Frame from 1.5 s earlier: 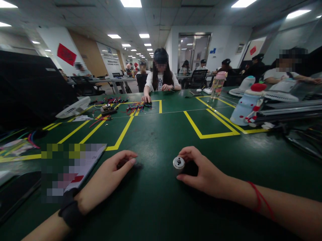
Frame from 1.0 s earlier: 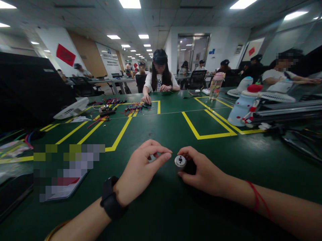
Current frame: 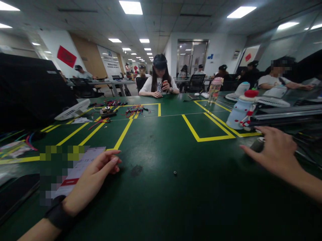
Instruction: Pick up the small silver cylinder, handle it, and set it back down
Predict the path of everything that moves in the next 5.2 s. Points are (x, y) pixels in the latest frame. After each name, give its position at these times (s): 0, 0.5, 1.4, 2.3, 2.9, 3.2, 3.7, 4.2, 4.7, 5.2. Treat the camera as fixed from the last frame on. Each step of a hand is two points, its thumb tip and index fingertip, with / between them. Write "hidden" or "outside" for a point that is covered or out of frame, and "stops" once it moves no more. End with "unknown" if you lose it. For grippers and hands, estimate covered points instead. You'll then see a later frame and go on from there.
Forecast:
small silver cylinder: (258, 145) (258, 146) (258, 146) (258, 145) (252, 144) (187, 163) (179, 165) (180, 164) (183, 163) (251, 146)
tiny dark metal gear: (175, 173) hidden hidden hidden hidden hidden (179, 160) (179, 167) (178, 173) (176, 172)
left hand: (120, 157)/(122, 152) (122, 161)/(125, 156) (123, 164)/(125, 157) (121, 165)/(123, 158) (123, 165)/(125, 158) (124, 164)/(125, 158) (166, 162)/(171, 159) (182, 161)/(184, 161) (177, 172)/(177, 170) (121, 157)/(124, 156)
right hand: (240, 147)/(249, 131) (210, 148)/(208, 146) (265, 139)/(266, 139) (263, 142)/(265, 138) (251, 146)/(258, 138) (193, 170)/(192, 157) (180, 178)/(178, 159) (180, 175)/(179, 160) (183, 173)/(180, 158) (246, 147)/(250, 137)

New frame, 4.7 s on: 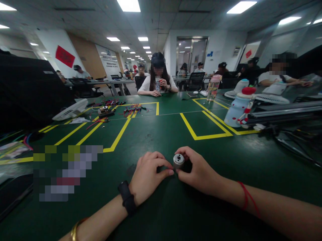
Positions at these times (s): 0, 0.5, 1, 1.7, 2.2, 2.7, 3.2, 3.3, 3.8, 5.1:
small silver cylinder: (179, 161) (248, 143) (257, 144) (257, 144) (257, 144) (257, 144) (257, 143) (255, 143) (174, 163) (200, 150)
left hand: (173, 170)/(173, 168) (117, 156)/(120, 155) (118, 158)/(120, 156) (119, 159)/(121, 156) (118, 159)/(121, 156) (119, 159)/(121, 157) (119, 160)/(121, 157) (119, 160)/(122, 157) (120, 160)/(122, 158) (138, 157)/(140, 153)
right hand: (178, 171)/(175, 157) (243, 145)/(247, 135) (176, 175)/(174, 167) (265, 136)/(267, 136) (265, 139)/(266, 138) (264, 140)/(264, 137) (255, 146)/(264, 139) (252, 145)/(260, 137) (176, 175)/(173, 160) (199, 157)/(198, 142)

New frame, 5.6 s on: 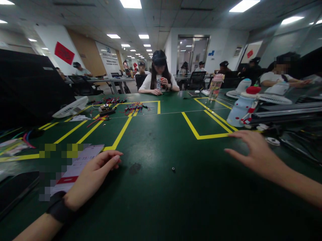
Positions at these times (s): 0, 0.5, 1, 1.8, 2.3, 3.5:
small silver cylinder: (271, 143) (271, 143) (271, 143) (271, 143) (222, 153) (179, 167)
tiny dark metal gear: (174, 169) hidden hidden hidden hidden (179, 164)
left hand: (121, 157)/(122, 155) (120, 158)/(122, 157) (123, 159)/(123, 157) (122, 160)/(122, 159) (124, 162)/(125, 159) (168, 157)/(170, 158)
right hand: (229, 151)/(230, 137) (210, 153)/(208, 150) (275, 138)/(280, 137) (274, 140)/(278, 140) (227, 159)/(228, 145) (183, 180)/(176, 162)

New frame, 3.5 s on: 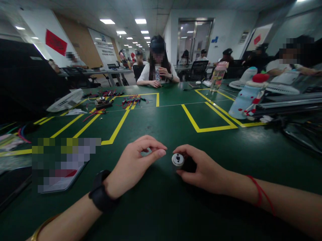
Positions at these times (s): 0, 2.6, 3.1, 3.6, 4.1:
small silver cylinder: (178, 161) (269, 138) (270, 138) (178, 162) (177, 162)
left hand: (166, 151)/(168, 152) (119, 154)/(121, 153) (119, 154)/(121, 153) (119, 154)/(121, 152) (166, 159)/(172, 156)

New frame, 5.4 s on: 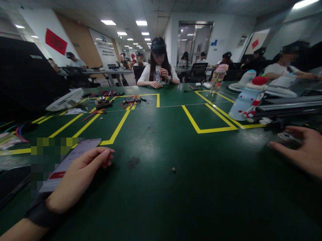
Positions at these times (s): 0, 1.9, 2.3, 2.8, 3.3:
small silver cylinder: (280, 141) (276, 142) (251, 137) (181, 161) (181, 162)
tiny dark metal gear: (174, 169) hidden hidden (181, 158) (179, 159)
left hand: (109, 152)/(112, 152) (115, 156)/(117, 157) (117, 156)/(118, 156) (123, 155)/(124, 154) (178, 153)/(180, 156)
right hand: (270, 141)/(282, 129) (279, 139)/(287, 135) (251, 140)/(258, 132) (183, 173)/(180, 156) (182, 173)/(181, 152)

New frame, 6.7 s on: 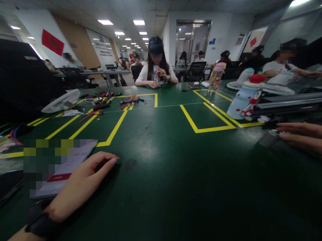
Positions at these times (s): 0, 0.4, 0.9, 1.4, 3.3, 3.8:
small silver cylinder: (269, 138) (221, 137) (172, 163) (177, 162) (267, 139) (267, 139)
left hand: (117, 161)/(118, 159) (118, 159)/(119, 159) (129, 158)/(133, 154) (172, 156)/(174, 156) (115, 153)/(121, 156) (113, 154)/(120, 157)

